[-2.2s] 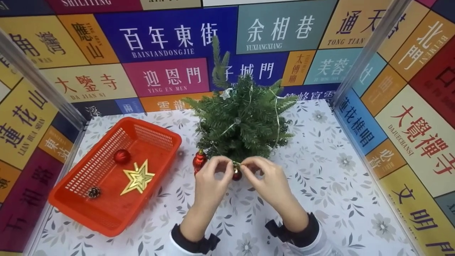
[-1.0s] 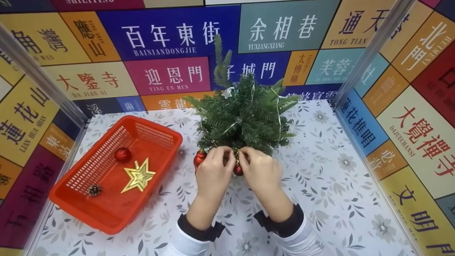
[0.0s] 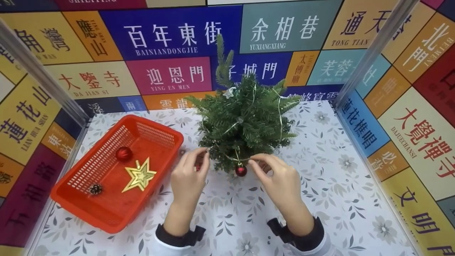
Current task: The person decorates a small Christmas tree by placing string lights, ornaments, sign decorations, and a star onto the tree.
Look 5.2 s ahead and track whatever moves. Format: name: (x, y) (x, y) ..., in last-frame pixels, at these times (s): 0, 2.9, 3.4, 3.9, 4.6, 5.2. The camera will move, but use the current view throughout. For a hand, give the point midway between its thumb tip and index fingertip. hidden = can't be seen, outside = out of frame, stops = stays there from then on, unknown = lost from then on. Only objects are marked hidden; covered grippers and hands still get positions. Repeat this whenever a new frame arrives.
pine cone ornament: (96, 189) hidden hidden hidden (140, 158) (196, 195)
left hand: (210, 148) (107, 188) (108, 187) unknown

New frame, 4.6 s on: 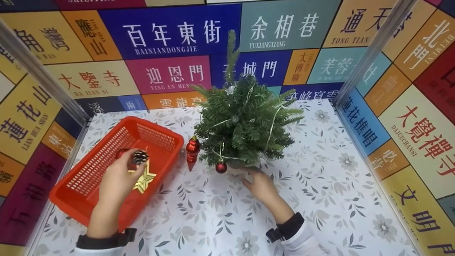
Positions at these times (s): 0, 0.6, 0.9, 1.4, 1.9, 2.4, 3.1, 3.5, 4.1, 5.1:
pine cone ornament: (139, 157) (196, 193) (210, 202) (216, 201) (231, 196) (238, 191) (247, 182) (251, 172) (251, 171) (250, 175)
left hand: (146, 154) (202, 189) (216, 198) (222, 199) (234, 195) (246, 180) (250, 169) (252, 159) (250, 156) (251, 162)
right hand: (245, 171) (228, 182) (227, 184) (231, 187) (235, 185) (244, 179) (255, 169) (261, 159) (260, 154) (257, 162)

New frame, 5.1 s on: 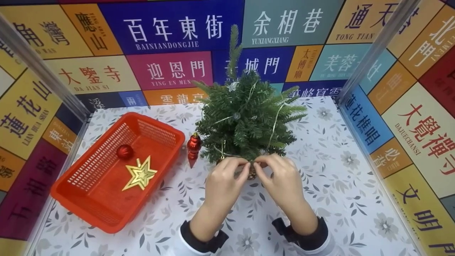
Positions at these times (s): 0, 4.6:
pine cone ornament: (252, 173) (194, 147)
small green Christmas tree: (247, 116) (241, 123)
left hand: (252, 159) (198, 156)
right hand: (259, 159) (269, 156)

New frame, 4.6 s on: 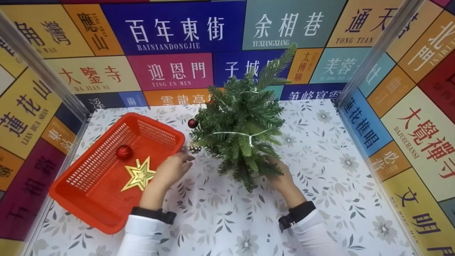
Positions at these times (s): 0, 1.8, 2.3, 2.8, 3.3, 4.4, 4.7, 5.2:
large ribbed red ball ornament: (124, 152) hidden (136, 137) (166, 156) (203, 187) (224, 203) (225, 202) (238, 195)
left hand: (198, 157) (134, 163) (142, 133) (174, 152) (210, 184) (231, 200) (232, 200) (239, 191)
right hand: (269, 158) (289, 156) (298, 146) (298, 151) (262, 175) (245, 186) (243, 184) (241, 184)

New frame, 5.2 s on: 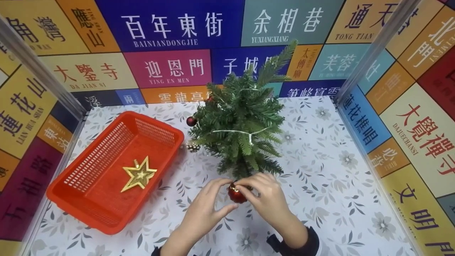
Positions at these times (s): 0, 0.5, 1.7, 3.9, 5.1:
gold star tree topper: (139, 174) (139, 174) (139, 174) hidden (139, 158)
left hand: (239, 190) (239, 184) (238, 179) unknown
right hand: (241, 183) (241, 183) (246, 179) (290, 159) (302, 151)

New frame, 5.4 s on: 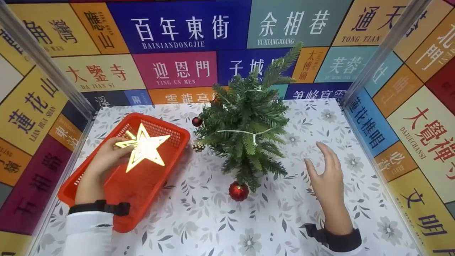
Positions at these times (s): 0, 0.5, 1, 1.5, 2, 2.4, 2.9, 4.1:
gold star tree topper: (144, 147) (175, 154) (227, 183) (240, 157) (250, 88) (240, 74) (243, 69) (257, 52)
left hand: (139, 141) (169, 142) (221, 164) (227, 135) (218, 94) (229, 87) (233, 81) (245, 60)
right hand: (315, 148) (304, 142) (246, 173) (255, 147) (265, 89) (255, 82) (259, 77) (271, 66)

